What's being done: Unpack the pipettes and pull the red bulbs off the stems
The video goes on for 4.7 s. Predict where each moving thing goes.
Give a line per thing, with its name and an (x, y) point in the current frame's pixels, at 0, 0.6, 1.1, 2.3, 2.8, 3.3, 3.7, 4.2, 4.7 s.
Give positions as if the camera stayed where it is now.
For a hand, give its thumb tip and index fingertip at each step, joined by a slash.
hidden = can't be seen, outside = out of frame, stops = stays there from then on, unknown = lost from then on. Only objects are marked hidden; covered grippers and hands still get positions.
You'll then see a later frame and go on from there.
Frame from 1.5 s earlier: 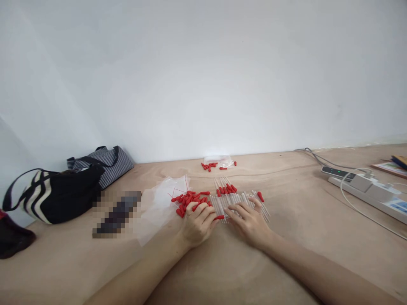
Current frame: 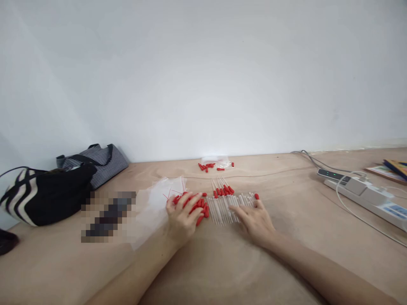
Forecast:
red pipette bulb: (200, 217) (174, 199) (177, 212) hidden hidden hidden hidden hidden hidden
red pipette bulb: (215, 193) (215, 193) (215, 193) (215, 193) (216, 194) (215, 205) (214, 220) (216, 223) (205, 215)
clear glass pipette stem: (213, 185) (213, 185) (213, 185) (213, 185) (216, 194) (219, 206) (223, 219) (225, 222) hidden
left hand: (204, 211)/(206, 212) (177, 200)/(183, 197) (182, 220)/(184, 216) (208, 195)/(205, 198) (216, 189)/(211, 189) unknown
right hand: (241, 215)/(229, 209) (253, 202)/(245, 202) (249, 203)/(246, 207) (253, 198)/(251, 200) (262, 239)/(247, 194) (248, 213)/(245, 194) (229, 218)/(219, 214) (228, 222)/(221, 220) (239, 220)/(223, 211)

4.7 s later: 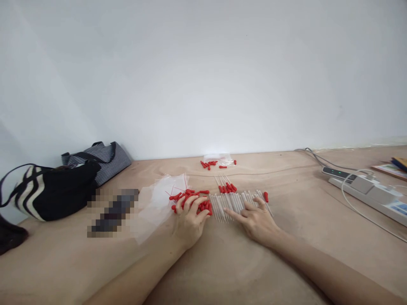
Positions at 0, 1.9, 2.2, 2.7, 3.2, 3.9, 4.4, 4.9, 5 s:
red pipette bulb: (221, 189) (221, 189) (217, 187) (219, 199) (221, 218) (220, 220) (197, 206) (179, 195) (173, 195)
clear glass pipette stem: (218, 180) hidden (220, 179) (220, 202) (229, 217) (228, 220) hidden hidden hidden
left hand: (210, 213)/(213, 215) (221, 184)/(216, 185) (218, 183)/(214, 186) (211, 205)/(211, 206) (220, 217)/(220, 213) (220, 217)/(218, 219) (194, 199)/(199, 195) (181, 197)/(179, 198) (177, 194)/(176, 196)
right hand: (241, 217)/(225, 209) (256, 196)/(252, 197) (260, 193)/(257, 195) (240, 207)/(236, 193) (231, 218)/(226, 218) (233, 221)/(219, 217) (258, 201)/(246, 189) (255, 202)/(251, 203) (253, 200)/(251, 202)

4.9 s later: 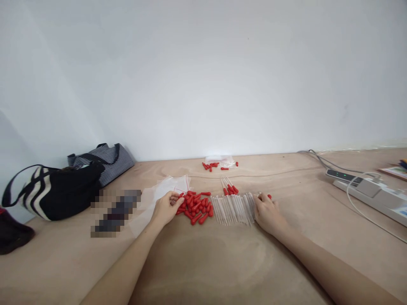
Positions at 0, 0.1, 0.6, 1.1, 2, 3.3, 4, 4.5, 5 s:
red pipette bulb: (225, 191) (225, 191) (225, 191) (224, 199) (223, 218) hidden (181, 193) hidden hidden
clear glass pipette stem: (223, 183) (223, 183) (223, 183) (225, 194) (230, 218) hidden hidden hidden hidden
left hand: (183, 199)/(180, 199) (179, 196)/(177, 197) (199, 189)/(198, 192) unknown
right hand: (257, 204)/(253, 205) (255, 202)/(253, 204) (246, 208)/(243, 210) (244, 213)/(240, 214) (232, 219)/(226, 214) (255, 202)/(247, 196) (254, 204)/(249, 204) (261, 194)/(259, 198) (260, 194)/(257, 194)

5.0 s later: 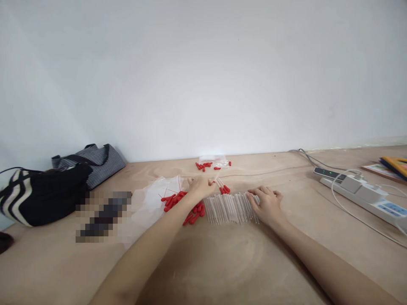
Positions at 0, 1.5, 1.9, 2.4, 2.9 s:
red pipette bulb: hidden (203, 215) (171, 198) hidden hidden
right hand: (250, 194)/(248, 194) (232, 220)/(215, 212) (252, 203)/(244, 200) (250, 205)/(246, 204) (249, 197)/(247, 196)

